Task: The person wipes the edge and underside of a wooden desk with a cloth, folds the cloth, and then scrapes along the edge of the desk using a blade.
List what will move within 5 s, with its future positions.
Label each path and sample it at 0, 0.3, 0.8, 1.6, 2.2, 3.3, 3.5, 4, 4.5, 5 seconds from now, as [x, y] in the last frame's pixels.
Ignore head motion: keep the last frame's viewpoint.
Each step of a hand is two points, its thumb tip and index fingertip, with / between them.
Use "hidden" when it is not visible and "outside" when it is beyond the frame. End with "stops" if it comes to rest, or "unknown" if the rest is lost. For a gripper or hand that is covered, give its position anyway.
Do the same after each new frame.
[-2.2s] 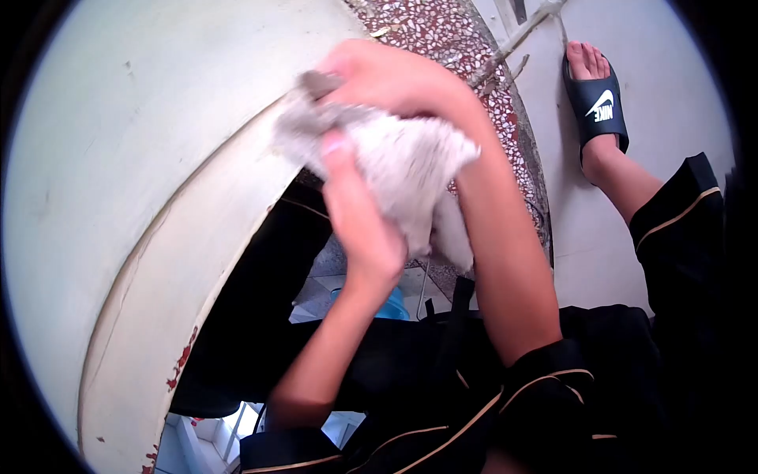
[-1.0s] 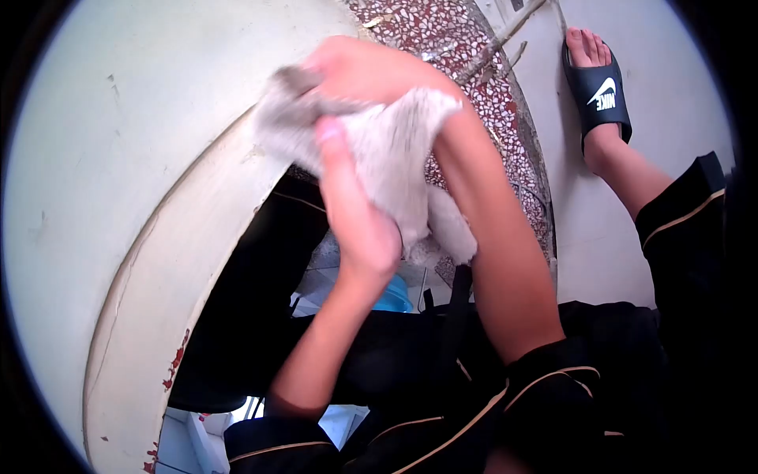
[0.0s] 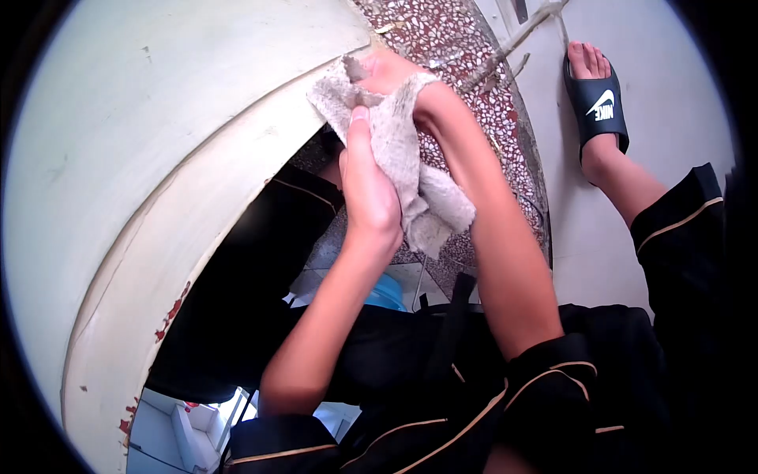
grey-white cloth: [393, 152] [400, 166] [381, 182] [319, 227] [366, 204] [466, 135] [494, 129] [498, 88] [438, 37] [332, 90]
left hand: [346, 117]/[392, 144] [353, 111]/[395, 145] [330, 131]/[377, 167] [282, 191]/[343, 244] [308, 158]/[360, 219] [455, 139]/[414, 115] [473, 149]/[415, 100] [447, 95]/[445, 66] [314, 50]/[342, 50] [280, 94]/[249, 62]
right hand: [332, 99]/[337, 100] [340, 97]/[347, 104] [318, 99]/[322, 104] [273, 140]/[276, 145] [313, 127]/[304, 129] [452, 69]/[431, 80] [521, 63]/[472, 73] [514, 30]/[483, 14] outside [382, 107]/[350, 48]

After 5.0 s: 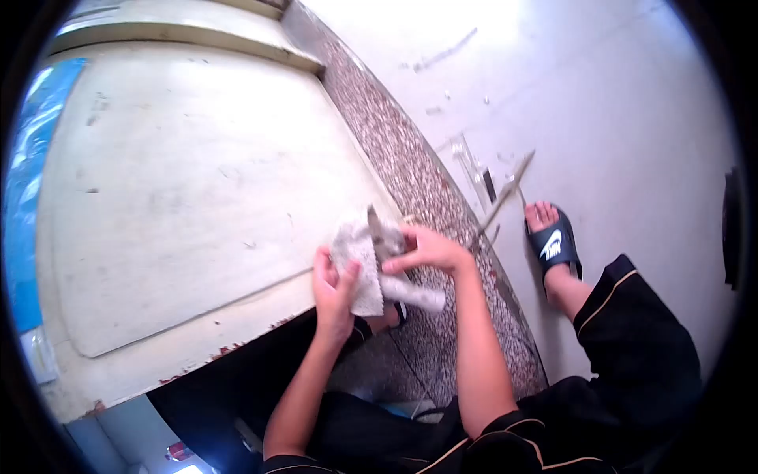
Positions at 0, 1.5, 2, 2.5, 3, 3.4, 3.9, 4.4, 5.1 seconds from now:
grey-white cloth: [370, 261] [370, 249] [367, 257] [388, 269] [390, 278] [387, 260] [410, 246] [396, 265] [392, 285]
left hand: [354, 260]/[343, 245] [377, 298]/[363, 266] [383, 275]/[356, 253] [366, 285]/[365, 261] [356, 296]/[365, 272] [371, 292]/[366, 261] [406, 292]/[394, 258] [349, 250]/[382, 246] [367, 261]/[393, 257]
right hand: [385, 268]/[380, 242] [379, 251]/[366, 242] [386, 264]/[372, 244] [403, 250]/[390, 238] [405, 262]/[388, 254] [407, 236]/[397, 223] [390, 239]/[377, 229] [385, 252]/[378, 251] [367, 270]/[369, 272]

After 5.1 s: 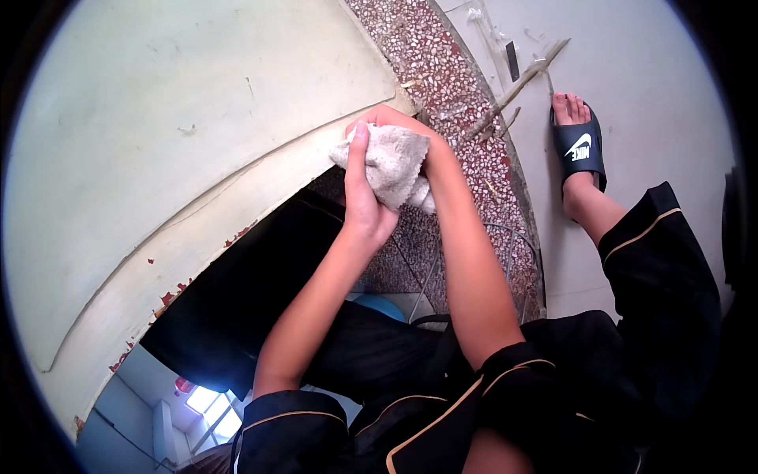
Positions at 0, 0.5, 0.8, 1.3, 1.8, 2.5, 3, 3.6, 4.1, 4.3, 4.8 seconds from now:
grey-white cloth: [391, 164] [390, 172] [386, 170] [368, 170] [360, 175] [332, 193] [351, 179] [367, 162] [345, 187] [327, 207] [374, 163]
left hand: [356, 129]/[392, 125] [348, 132]/[390, 129] [343, 130]/[386, 131] [324, 130]/[375, 127] [307, 138]/[363, 126] [273, 170]/[325, 134] [307, 166]/[351, 144] [328, 159]/[355, 141] [330, 174]/[357, 168] [335, 178]/[352, 163] [346, 158]/[364, 152]
right hand: [356, 144]/[358, 147] [355, 135]/[346, 139] [352, 122]/[345, 136] [331, 138]/[327, 147] [315, 150]/[316, 153] [290, 159]/[284, 159] [326, 137]/[319, 147] [342, 132]/[333, 139] [328, 140]/[321, 145] [320, 144]/[317, 149] [358, 127]/[349, 131]

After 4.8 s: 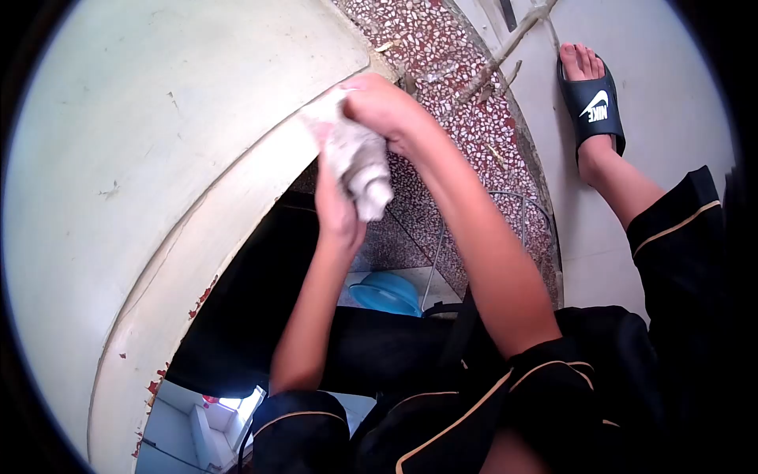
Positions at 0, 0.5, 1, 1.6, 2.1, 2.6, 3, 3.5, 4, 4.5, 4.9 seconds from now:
grey-white cloth: [353, 152] [349, 162] [361, 133] [355, 133] [344, 190] [376, 153] [365, 173] [378, 156] [364, 169] [359, 165] [369, 139]
left hand: [317, 153]/[340, 139] [322, 153]/[361, 134] [319, 149]/[355, 129] [329, 149]/[357, 142] [338, 178]/[366, 163] [354, 163]/[386, 153] [353, 171]/[382, 162] [359, 163]/[385, 158] [343, 173]/[369, 162] [340, 170]/[375, 161] [342, 148]/[381, 150]
right hand: [326, 112]/[317, 118] [330, 100]/[324, 112] [336, 96]/[320, 103] [336, 96]/[326, 107] [330, 128]/[326, 135] [349, 118]/[340, 126] [338, 125]/[331, 130] [353, 120]/[335, 121] [342, 123]/[326, 122] [346, 124]/[325, 123] [349, 102]/[339, 107]

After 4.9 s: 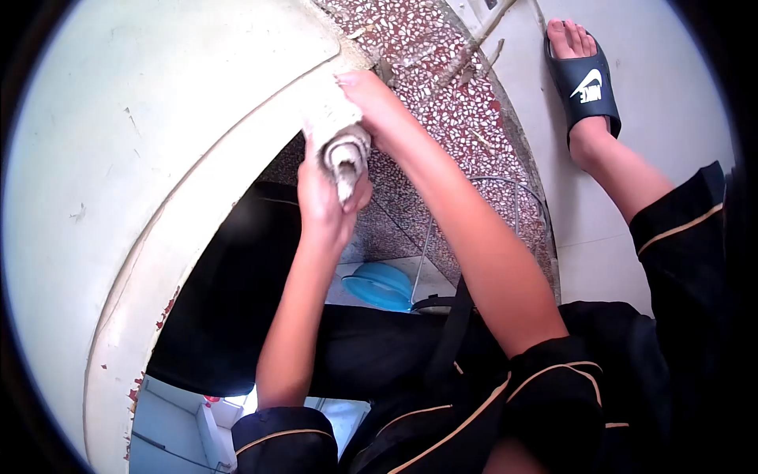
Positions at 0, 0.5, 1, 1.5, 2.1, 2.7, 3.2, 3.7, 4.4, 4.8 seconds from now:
grey-white cloth: [335, 133] [352, 132] [400, 120] [402, 132] [425, 239] [219, 435] hidden hidden hidden hidden
metal utility blade: [490, 4] [490, 4] [490, 4] [490, 4] [490, 4] outside [482, 17] outside [341, 100] [312, 126]
left hand: [305, 146]/[347, 145] [330, 128]/[365, 135] [380, 108]/[396, 111] [377, 111]/[389, 108] [481, 234]/[463, 202] [233, 426]/[221, 390] [390, 161]/[392, 148] [372, 135]/[378, 129] [361, 130]/[365, 121] [339, 148]/[344, 138]
right hand: [313, 95]/[304, 101] [348, 82]/[332, 91] [397, 79]/[379, 83] [380, 114]/[365, 104] outside outside [467, 15]/outside [454, 0]/outside [362, 109]/[355, 116] [335, 126]/[334, 137]

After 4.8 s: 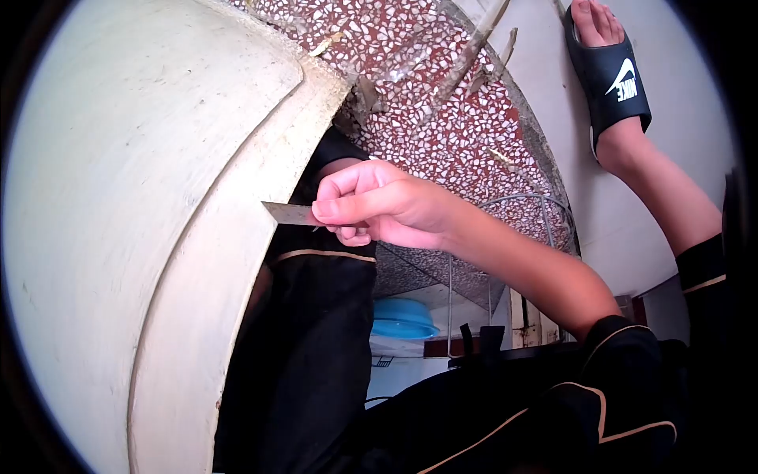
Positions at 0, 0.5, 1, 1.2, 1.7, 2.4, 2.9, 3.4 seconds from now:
metal utility blade: [291, 214] [300, 192] [289, 193] [293, 175] [279, 184] [273, 191] [280, 187] [284, 190]
left hand: [336, 225]/[339, 206] [329, 233]/[335, 215] [341, 222]/[348, 207] [352, 198]/[360, 185] [341, 207]/[350, 193] [317, 224]/[330, 210] [307, 220]/[326, 205] [306, 210]/[344, 192]
right hand: [325, 208]/[327, 223] [333, 190]/[332, 209] [324, 186]/[325, 208] [327, 172]/[331, 197] [315, 183]/[310, 205] [310, 188]/[299, 204] [313, 185]/[309, 203] [319, 188]/[318, 201]

